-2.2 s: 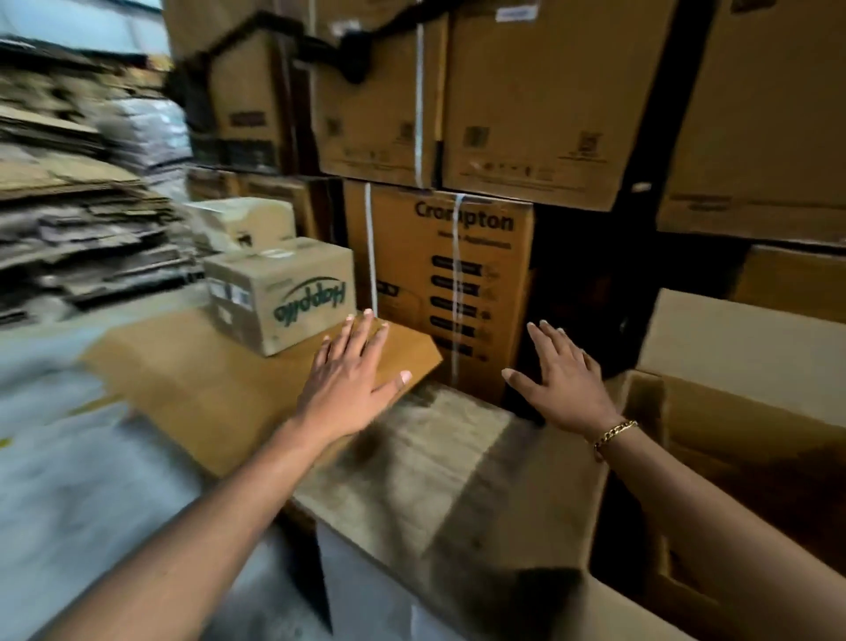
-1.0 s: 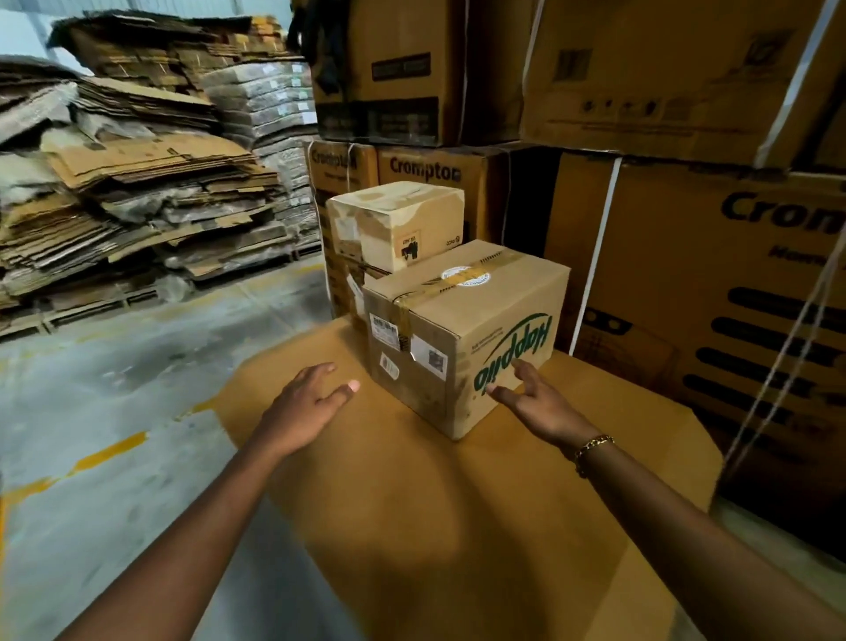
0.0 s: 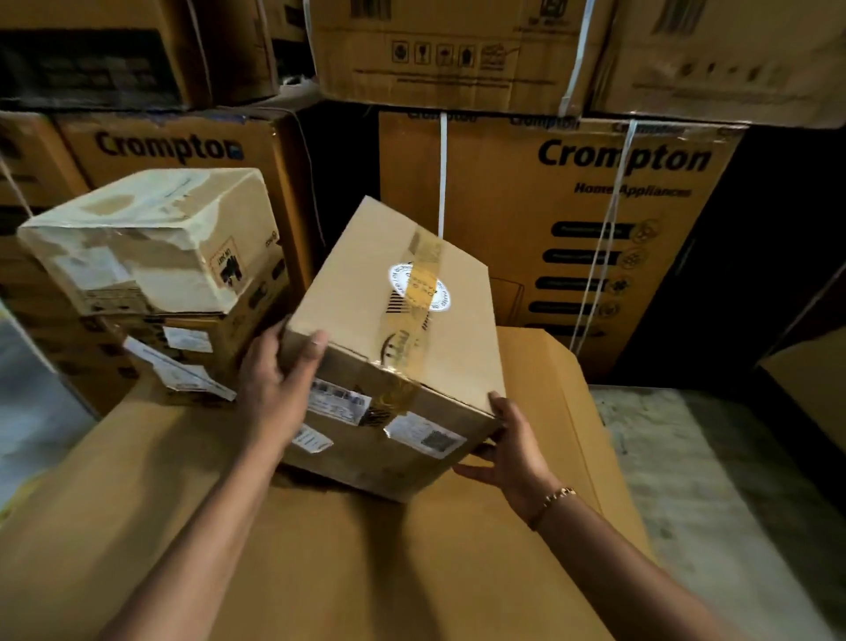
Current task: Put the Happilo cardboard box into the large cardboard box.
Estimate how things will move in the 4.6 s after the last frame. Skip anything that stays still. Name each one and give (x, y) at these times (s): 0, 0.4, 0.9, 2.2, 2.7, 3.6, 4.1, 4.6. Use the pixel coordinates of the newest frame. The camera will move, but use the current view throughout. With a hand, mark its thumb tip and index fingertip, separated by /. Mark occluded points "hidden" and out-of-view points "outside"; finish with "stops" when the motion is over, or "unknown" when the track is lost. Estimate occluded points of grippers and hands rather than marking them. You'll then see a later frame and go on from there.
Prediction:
brown Happilo cardboard box: (393, 350) (442, 406) (476, 430) (471, 439) (506, 384) outside outside outside
left hand: (318, 336)/(292, 317) (590, 481)/(546, 418) (421, 421)/(394, 424) (415, 440)/(406, 449) (453, 400)/(424, 377) outside outside outside
right hand: (492, 398)/(476, 406) (566, 535)/(540, 548) (651, 463)/(606, 458) (565, 441)/(568, 440) (589, 409)/(616, 386) outside outside outside

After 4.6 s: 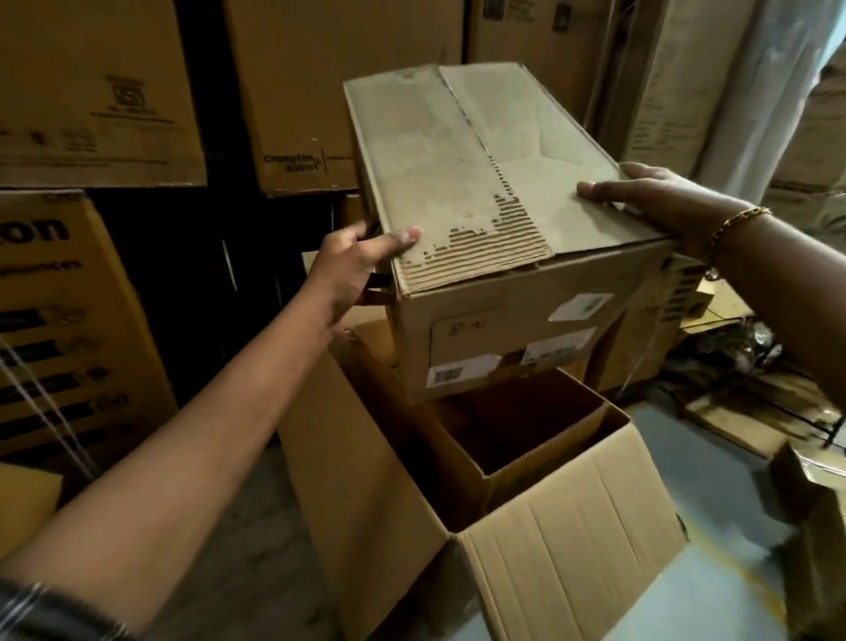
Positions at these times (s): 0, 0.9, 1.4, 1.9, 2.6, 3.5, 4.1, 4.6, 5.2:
brown Happilo cardboard box: (502, 238) (543, 288) (548, 304) (536, 320) (513, 375) (510, 379) (479, 393) (493, 390) (492, 392)
left hand: (418, 231)/(383, 224) (489, 253)/(445, 263) (478, 275)/(442, 288) (478, 296)/(440, 308) (460, 380)/(434, 373) (474, 347)/(423, 344) (414, 419)/(375, 401) (427, 412)/(377, 411) (425, 412)/(369, 405)
right hand: (579, 187)/(589, 178) (573, 221)/(560, 236) unknown

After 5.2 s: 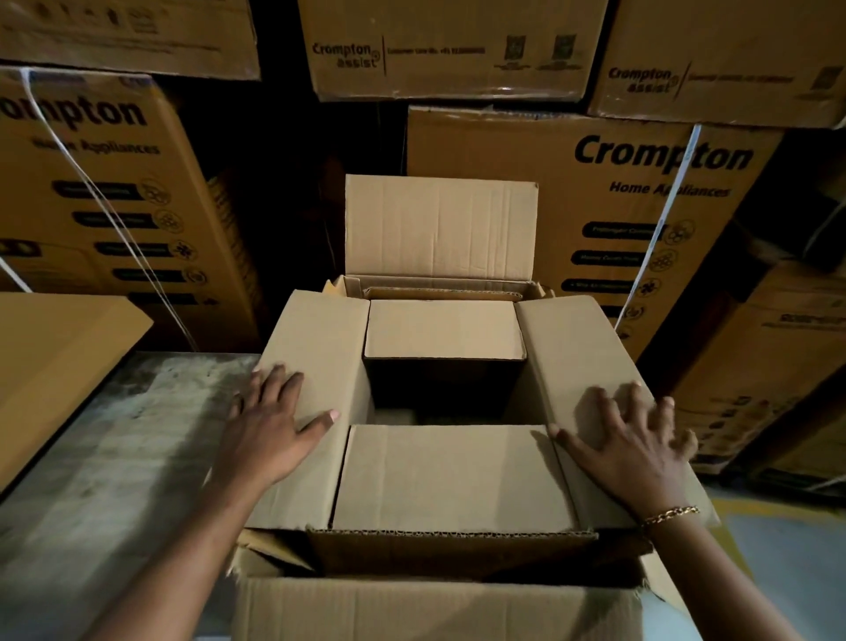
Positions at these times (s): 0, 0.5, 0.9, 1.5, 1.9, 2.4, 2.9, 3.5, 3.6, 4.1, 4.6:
brown Happilo cardboard box: (447, 423) (449, 413) (448, 418) (449, 441) (450, 447) (450, 455) (452, 439) (440, 397) stops
left hand: (331, 410)/(297, 371) (324, 400)/(283, 365) (389, 425)/(371, 396) (473, 550)/(429, 539) (457, 546)/(420, 523) (464, 539)/(424, 503) (433, 373)/(413, 333) (441, 282)/(422, 251) (441, 284)/(422, 256) (441, 289)/(422, 258) (440, 294)/(420, 254)
right hand: (557, 427)/(600, 387) (568, 419)/(606, 385) (507, 417)/(515, 406) (481, 560)/(492, 542) (477, 555)/(521, 546) (465, 490)/(488, 485) (456, 367)/(478, 341) (452, 275)/(467, 249) (452, 279)/(466, 256) (452, 286)/(468, 260) (462, 290)/(482, 258)

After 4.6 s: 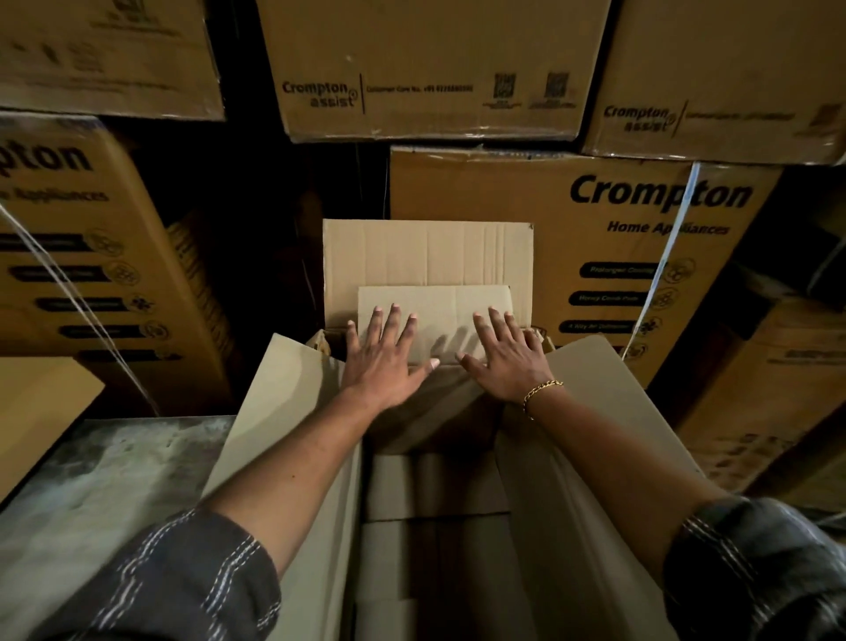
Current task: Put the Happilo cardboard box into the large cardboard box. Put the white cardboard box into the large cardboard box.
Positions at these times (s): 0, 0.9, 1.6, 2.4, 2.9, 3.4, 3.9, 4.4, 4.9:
left hand: (435, 357)/(410, 311) (199, 533)/(146, 412) unknown
right hand: (460, 351)/(479, 312) (320, 459)/(358, 354) unknown

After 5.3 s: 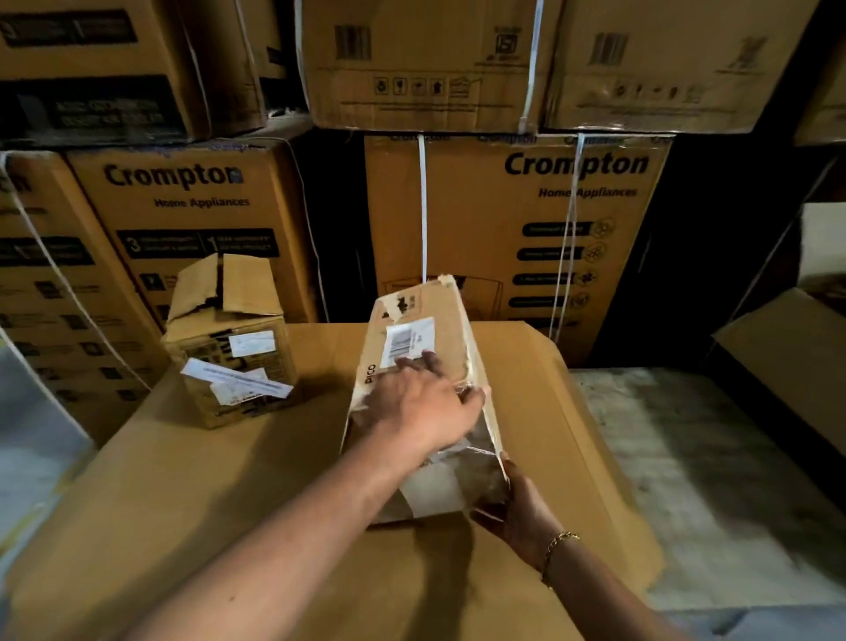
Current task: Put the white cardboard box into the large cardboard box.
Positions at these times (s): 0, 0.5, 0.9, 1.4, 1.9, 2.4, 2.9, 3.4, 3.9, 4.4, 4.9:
white cardboard box with torn patches: (423, 403) (459, 422) (466, 405) (512, 436) (524, 417) (771, 341) outside outside outside outside outside
left hand: (484, 381)/(427, 343) (445, 411)/(399, 383) (462, 401)/(446, 374) (412, 390)/(398, 390) (487, 412)/(467, 421) (762, 375)/(721, 375) outside outside outside outside outside
right hand: (495, 460)/(475, 471) (531, 404)/(512, 419) (553, 430)/(547, 437) (590, 430)/(577, 451) (569, 425)/(587, 441) outside outside outside outside outside outside

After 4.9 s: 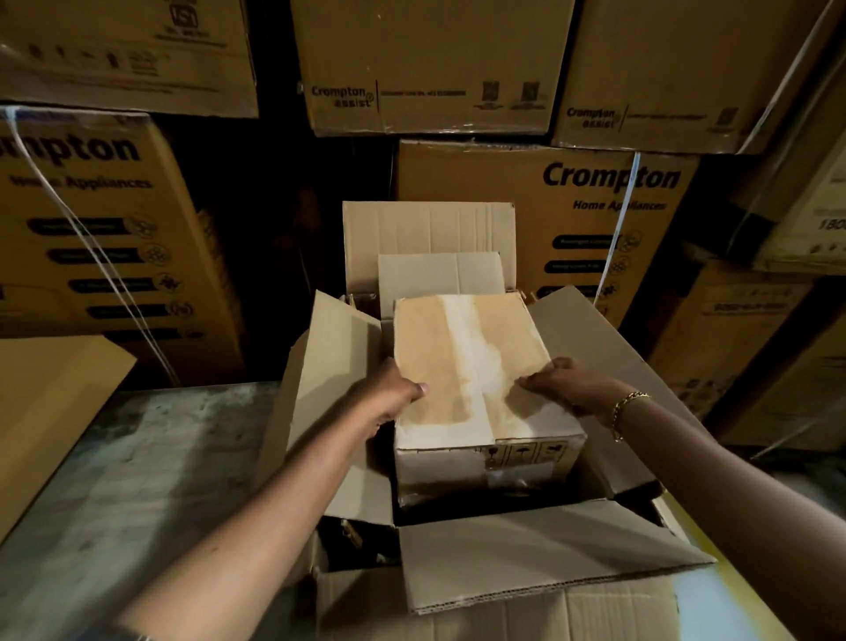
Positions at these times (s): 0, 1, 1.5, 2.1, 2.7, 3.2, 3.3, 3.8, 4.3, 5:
white cardboard box with torn patches: (478, 397) (473, 444) (473, 444) (463, 436) (472, 434) (477, 432) (484, 433) (487, 438) (474, 433) (469, 421)
left hand: (427, 386)/(410, 371) (471, 454)/(441, 434) (457, 423)/(450, 378) (398, 425)/(396, 398) (400, 426)/(388, 383) (427, 432)/(409, 408) (446, 428)/(423, 412) (454, 492)/(415, 449) (431, 442)/(408, 404) (431, 358)/(404, 316)
right hand: (517, 384)/(536, 380) (488, 472)/(490, 437) (496, 463)/(498, 446) (505, 411)/(496, 368) (546, 403)/(536, 367) (499, 430)/(517, 441) (500, 413)/(529, 445) (522, 500)/(508, 467) (498, 492)/(483, 461) (473, 388)/(469, 332)

